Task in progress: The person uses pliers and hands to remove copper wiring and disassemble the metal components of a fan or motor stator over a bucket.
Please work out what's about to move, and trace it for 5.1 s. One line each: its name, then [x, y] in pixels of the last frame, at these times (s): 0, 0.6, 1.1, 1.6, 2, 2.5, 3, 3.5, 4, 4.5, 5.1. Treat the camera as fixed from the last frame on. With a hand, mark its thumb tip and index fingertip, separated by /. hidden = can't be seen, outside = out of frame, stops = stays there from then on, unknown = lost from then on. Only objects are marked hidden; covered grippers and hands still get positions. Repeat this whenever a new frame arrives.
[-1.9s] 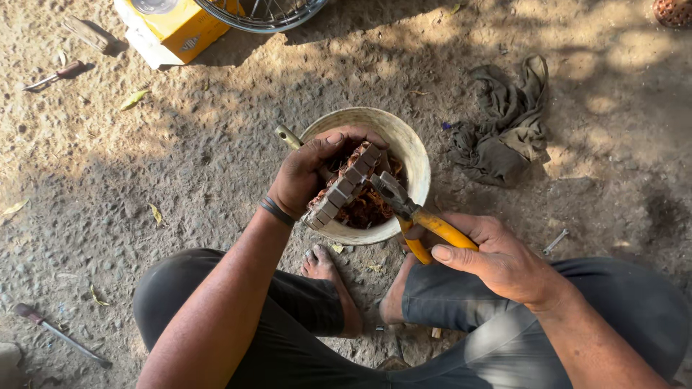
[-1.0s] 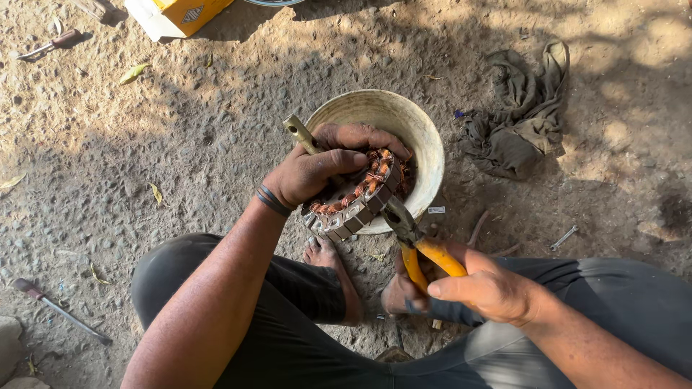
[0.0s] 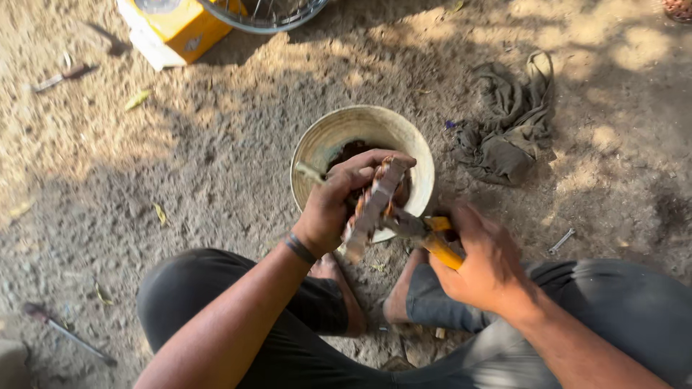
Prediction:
round metal stator with copper windings and shaft: [373, 205] [381, 192] [368, 193] [372, 205] [359, 187] [335, 167] [334, 176] [339, 184] [347, 189] [366, 197] [374, 217]
yellow-handled pliers: [426, 234] [422, 211] [414, 196] [437, 220] [419, 217] [463, 171] [451, 168] [416, 222] [415, 231] [416, 238] [431, 231]
left hand: [366, 171]/[399, 165] [367, 159]/[387, 160] [355, 166]/[375, 166] [379, 194]/[391, 180] [343, 157]/[362, 142] [312, 139]/[327, 138] [321, 141]/[343, 133] [327, 151]/[370, 134] [339, 161]/[367, 142] [360, 162]/[386, 153] [372, 187]/[392, 177]
right hand: [428, 245]/[435, 216] [411, 239]/[409, 216] [418, 231]/[425, 206] [432, 284]/[402, 258] [429, 238]/[445, 216] [456, 198]/[466, 200] [443, 197]/[444, 198] [430, 252]/[414, 235] [427, 259]/[416, 232] [410, 248]/[411, 231] [427, 271]/[427, 249]

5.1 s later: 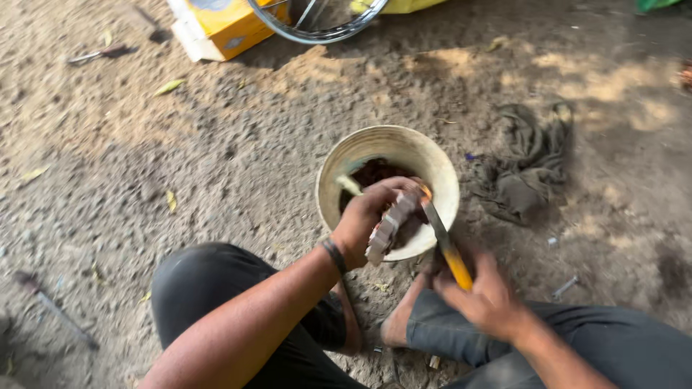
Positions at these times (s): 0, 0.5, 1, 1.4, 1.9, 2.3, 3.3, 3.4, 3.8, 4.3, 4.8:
round metal stator with copper windings and shaft: [391, 224] [386, 221] [364, 171] [375, 192] [382, 194] [384, 199] [402, 219] [393, 224] [379, 216] [374, 178] [378, 197]
yellow-handled pliers: [447, 246] [425, 274] [454, 213] [443, 225] [439, 236] [423, 256] [449, 235] [446, 253] [426, 259] [450, 222] [432, 246]
left hand: [395, 194]/[416, 188] [381, 196]/[402, 195] [350, 145]/[382, 135] [367, 162]/[388, 159] [379, 161]/[401, 157] [392, 165]/[410, 164] [397, 189]/[414, 194] [402, 194]/[417, 200] [391, 184]/[409, 187] [368, 149]/[386, 138] [376, 167]/[396, 156]
right hand: [437, 284]/[440, 263] [424, 325]/[396, 299] [452, 238]/[461, 231] [448, 256]/[452, 248] [439, 265]/[435, 252] [420, 287]/[416, 268] [440, 259]/[451, 228] [433, 287]/[433, 265] [432, 322]/[408, 308] [443, 250]/[457, 255] [433, 279]/[435, 272]

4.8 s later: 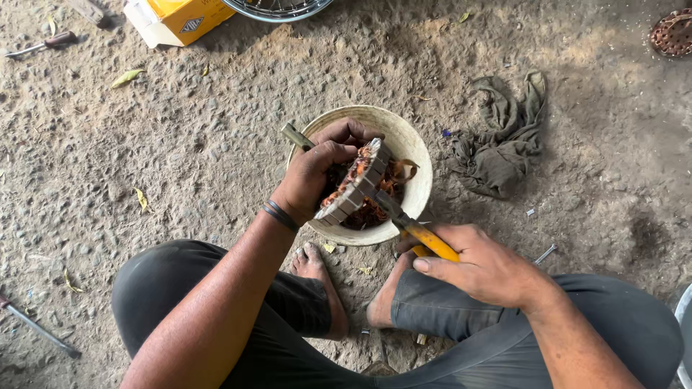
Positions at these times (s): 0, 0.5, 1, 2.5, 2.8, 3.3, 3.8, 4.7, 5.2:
yellow-handled pliers: [412, 228] [422, 230] [421, 236] [413, 211] [419, 211] [426, 221] [442, 214] [423, 221] [422, 241]
left hand: [348, 150]/[368, 137] [356, 160]/[377, 151] [360, 167]/[388, 146] [343, 146]/[368, 116] [350, 153]/[379, 129] [358, 160]/[382, 152] [357, 158]/[378, 127] [358, 159]/[385, 138] [363, 171]/[388, 142]
right hand: [414, 262]/[417, 254] [427, 267]/[416, 249] [423, 272]/[417, 251] [418, 242]/[402, 226] [428, 247]/[414, 228] [431, 257]/[427, 215] [431, 247]/[437, 219] [418, 255]/[416, 214] [405, 271]/[408, 249]

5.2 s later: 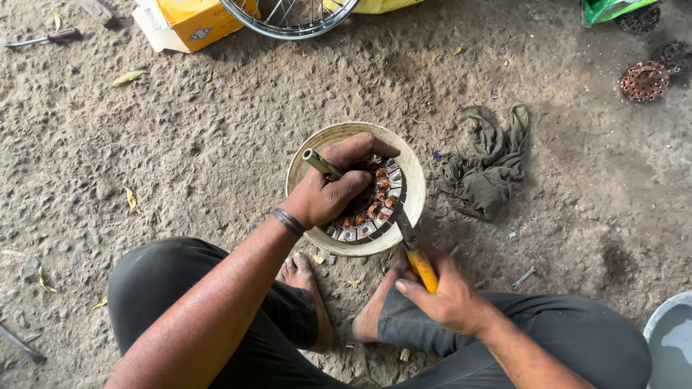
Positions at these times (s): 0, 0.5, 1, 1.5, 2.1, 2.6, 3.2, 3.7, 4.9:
round metal stator with copper windings and shaft: [363, 199] [361, 197] [364, 189] [360, 190] [360, 203] [360, 212] [353, 188] [370, 191] [367, 199]
yellow-handled pliers: [414, 252] [410, 232] [423, 256] [408, 247] [423, 252] [437, 223] [391, 263] [404, 263] [412, 228]
left hand: [368, 178]/[391, 154] [355, 171]/[361, 134] [356, 165]/[379, 133] [351, 166]/[366, 135] [365, 171]/[375, 152] [374, 186]/[397, 193] [350, 167]/[369, 137] [363, 183]/[380, 140] [354, 177]/[383, 151]
right hand: [398, 281]/[400, 260] [405, 260]/[408, 233] [428, 305]/[413, 292] [407, 289]/[392, 261] [410, 274]/[415, 243] [432, 231]/[445, 208] [398, 303]/[365, 279] [423, 302]/[371, 266] [396, 256]/[395, 255]

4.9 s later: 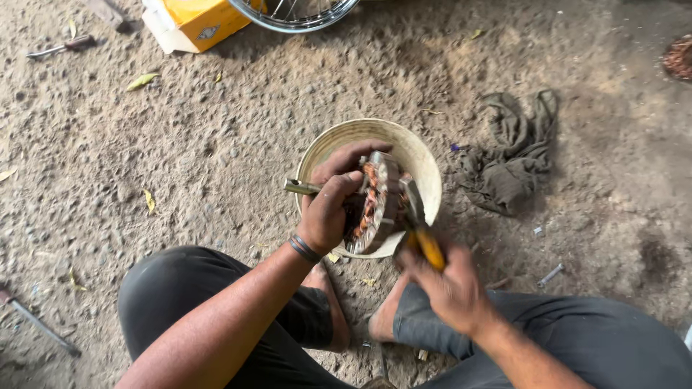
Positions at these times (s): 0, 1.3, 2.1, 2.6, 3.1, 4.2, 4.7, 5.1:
round metal stator with copper windings and shaft: [371, 203] [354, 190] [331, 169] [311, 161] [300, 155] [353, 199] [351, 204] [351, 213]
yellow-handled pliers: [422, 230] [391, 221] [424, 218] [456, 214] [537, 331] [404, 238] [391, 248] [391, 264]
left hand: [355, 182]/[387, 151] [336, 168]/[358, 152] [306, 136]/[351, 117] [283, 131]/[334, 109] [255, 114]/[324, 91] [346, 161]/[366, 154] [346, 169]/[365, 161] [357, 182]/[375, 171]
right hand: [405, 260]/[404, 259] [385, 252]/[380, 240] [450, 243]/[439, 224] [463, 238]/[468, 221] [518, 345]/[535, 340] [416, 273]/[394, 251] [401, 278]/[381, 261] [396, 293]/[382, 262]

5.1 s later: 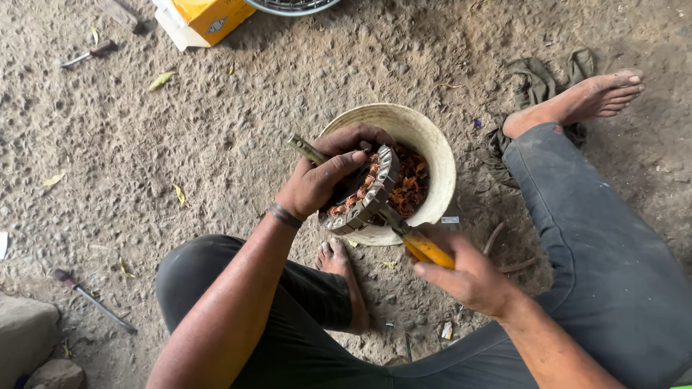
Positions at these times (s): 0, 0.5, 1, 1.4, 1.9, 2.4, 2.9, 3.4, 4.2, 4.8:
round metal stator with copper windings and shaft: [360, 189] [362, 191] [366, 178] [353, 221] [355, 209] [358, 199] [376, 270] [348, 189] [350, 188] [355, 190]
yellow-handled pliers: [412, 239] [412, 239] [429, 193] [422, 250] [417, 234] [431, 196] [469, 187] [446, 206] [400, 230] [414, 219]
left hand: [363, 156]/[386, 141] [366, 161]/[387, 144] [363, 143]/[360, 134] [369, 171]/[389, 185] [354, 152]/[390, 172] [352, 150]/[376, 170] [401, 224]/[419, 266] [335, 157]/[359, 153] [351, 155]/[377, 144] [354, 158]/[373, 142]
right hand: [415, 270]/[404, 236] [405, 251]/[413, 253] [438, 203]/[458, 191] [423, 265]/[425, 247] [426, 254]/[431, 239] [465, 182]/[472, 177] [480, 188]/[498, 170] [474, 235]/[462, 210] [411, 268]/[395, 259] [413, 228]/[418, 222]

